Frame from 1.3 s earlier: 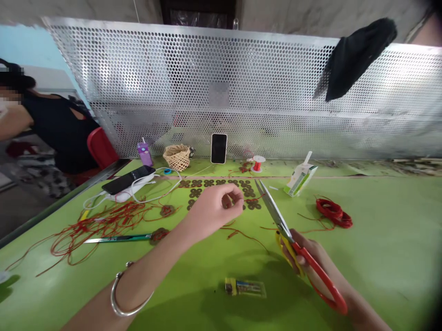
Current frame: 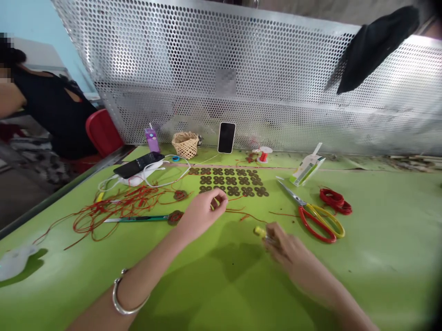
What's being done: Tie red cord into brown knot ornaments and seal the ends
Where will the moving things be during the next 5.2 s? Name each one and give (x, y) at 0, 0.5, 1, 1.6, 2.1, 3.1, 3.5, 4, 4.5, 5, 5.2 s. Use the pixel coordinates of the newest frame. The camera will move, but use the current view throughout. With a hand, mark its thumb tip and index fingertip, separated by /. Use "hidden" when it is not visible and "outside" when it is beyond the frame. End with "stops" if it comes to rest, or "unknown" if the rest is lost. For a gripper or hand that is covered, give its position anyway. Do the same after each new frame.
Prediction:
yellow lighter: (266, 236) (257, 201) (271, 201) (268, 204) (267, 203) (265, 204) (260, 207) (257, 210) (285, 196) (307, 189) (310, 187)
short piece of red cord: (233, 200) (243, 175) (247, 183) (252, 183) (253, 183) (255, 187) (253, 187) (251, 189) (249, 193) (264, 208) (286, 237)
left hand: (228, 202)/(228, 206) (233, 178)/(234, 180) (236, 186)/(239, 187) (238, 187)/(240, 188) (239, 187)/(240, 188) (240, 191)/(241, 193) (232, 179)/(239, 180) (232, 178)/(239, 182) (231, 183)/(237, 185) (249, 205)/(252, 210) (260, 223)/(269, 230)
right hand: (264, 241)/(266, 243) (262, 186)/(255, 206) (276, 192)/(268, 209) (270, 195)/(266, 209) (269, 197)/(265, 213) (266, 197)/(263, 215) (261, 200)/(260, 220) (258, 202)/(258, 222) (292, 183)/(283, 204) (312, 176)/(305, 195) (311, 176)/(307, 194)

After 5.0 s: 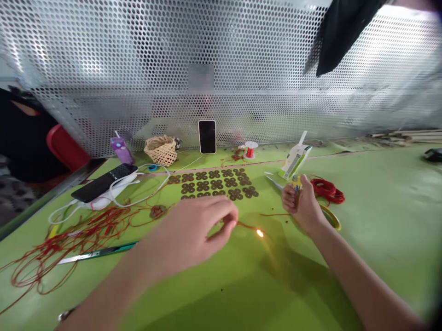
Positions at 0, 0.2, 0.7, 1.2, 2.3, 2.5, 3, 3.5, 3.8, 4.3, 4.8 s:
scissors with red and yellow handles: (314, 208) (314, 208) (314, 208) (314, 208) (314, 208) (314, 208) (304, 202) (307, 242) (302, 243) (312, 249) (312, 252)
yellow lighter: (297, 188) (299, 185) (296, 183) (296, 184) (301, 179) (295, 187) (300, 188) (300, 237) (293, 243) (283, 249) (282, 249)
short piece of red cord: (247, 226) (276, 267) (255, 209) (257, 212) (258, 213) (259, 213) (261, 213) hidden hidden hidden hidden
left hand: (229, 225)/(233, 231) (243, 250)/(254, 261) (244, 214)/(248, 216) (247, 215)/(250, 217) (247, 215)/(249, 214) (247, 213)/(249, 213) (247, 215)/(251, 213) (247, 215)/(250, 215) (246, 214)/(249, 215) (247, 213)/(249, 214) (255, 218)/(263, 215)
right hand: (300, 173)/(295, 195) (300, 173)/(297, 192) (296, 172)/(294, 191) (296, 172)/(296, 191) (289, 181)/(300, 192) (288, 198)/(298, 194) (294, 195)/(300, 194) (302, 239)/(282, 218) (303, 247)/(280, 231) (295, 244)/(280, 240) (294, 247)/(285, 250)

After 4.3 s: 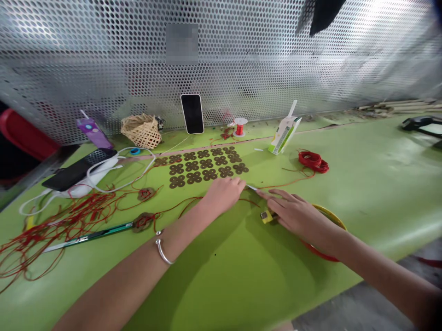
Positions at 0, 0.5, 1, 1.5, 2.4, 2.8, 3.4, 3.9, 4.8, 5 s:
scissors with red and yellow handles: (294, 211) (293, 214) (294, 215) (294, 208) (299, 207) (308, 203) (301, 203) (297, 204) (292, 203) (285, 205)
yellow lighter: (269, 216) (268, 217) (265, 217) (281, 206) (284, 201) (294, 194) (293, 196) (294, 196) (298, 196) (290, 199)
left hand: (235, 189)/(237, 189) (243, 192)/(251, 188) (239, 191)/(249, 188) (240, 192)/(249, 188) (248, 184)/(248, 188) (248, 186)/(252, 188) (252, 190)/(258, 189) (254, 190)/(259, 183) (168, 212)/(175, 208) (152, 213)/(160, 212)
right hand: (280, 211)/(266, 210) (279, 213)/(271, 217) (285, 212)/(262, 210) (285, 208)/(272, 204) (287, 206)/(269, 189) (294, 199)/(281, 186) (292, 199)/(281, 190) (291, 200)/(283, 193) (288, 199)/(286, 194) (279, 200)/(277, 196)

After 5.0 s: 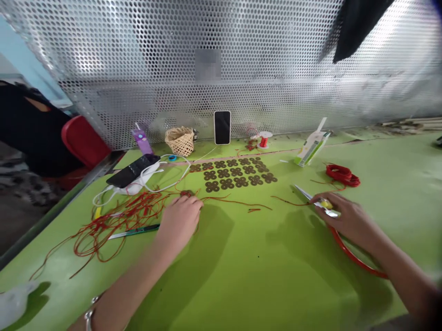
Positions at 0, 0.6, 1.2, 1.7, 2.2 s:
scissors with red and yellow handles: (325, 211) (339, 218) stops
yellow lighter: (328, 206) (255, 209) (261, 202) (264, 200) (250, 232)
left hand: (196, 210)/(201, 210) (208, 213)/(208, 215) (238, 217)/(237, 211) (237, 215)/(238, 216) (227, 214)/(232, 215)
right hand: (315, 207)/(312, 203) (264, 209)/(260, 210) (253, 211)/(253, 211) (246, 215)/(254, 215) (268, 235)/(261, 220)

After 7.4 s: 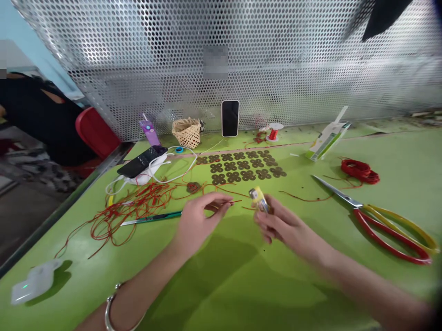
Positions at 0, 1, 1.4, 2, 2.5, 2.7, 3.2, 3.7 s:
yellow lighter: (260, 201) (251, 201) (253, 205) (252, 208) stops
short piece of red cord: (236, 201) (232, 200) (231, 175) (230, 173) (235, 179) (235, 179) (240, 188) (241, 188)
left hand: (231, 205)/(233, 202) (224, 201)/(225, 203) (220, 174)/(223, 174) (221, 170)/(223, 170) (226, 175)/(226, 177) (229, 176)/(227, 178) (233, 184)/(232, 187) (233, 184)/(230, 187)
right hand: (256, 213)/(252, 214) (253, 196)/(241, 203) (254, 193)/(248, 214) (251, 199)/(248, 217) stops

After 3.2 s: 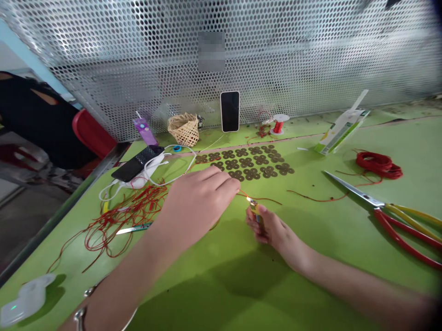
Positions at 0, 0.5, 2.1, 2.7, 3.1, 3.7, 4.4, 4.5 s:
yellow lighter: (257, 214) (258, 214) (325, 165) (356, 152) (355, 153) (351, 154) (418, 154) (411, 172)
short piece of red cord: (243, 194) (244, 194) hidden (284, 184) stops
right hand: (255, 205)/(253, 226) (256, 204)/(252, 224) (331, 151)/(320, 171) (374, 133)/(351, 162) (374, 133)/(350, 162) (362, 138)/(346, 163) (370, 166)/(389, 164) (368, 186)/(390, 178)

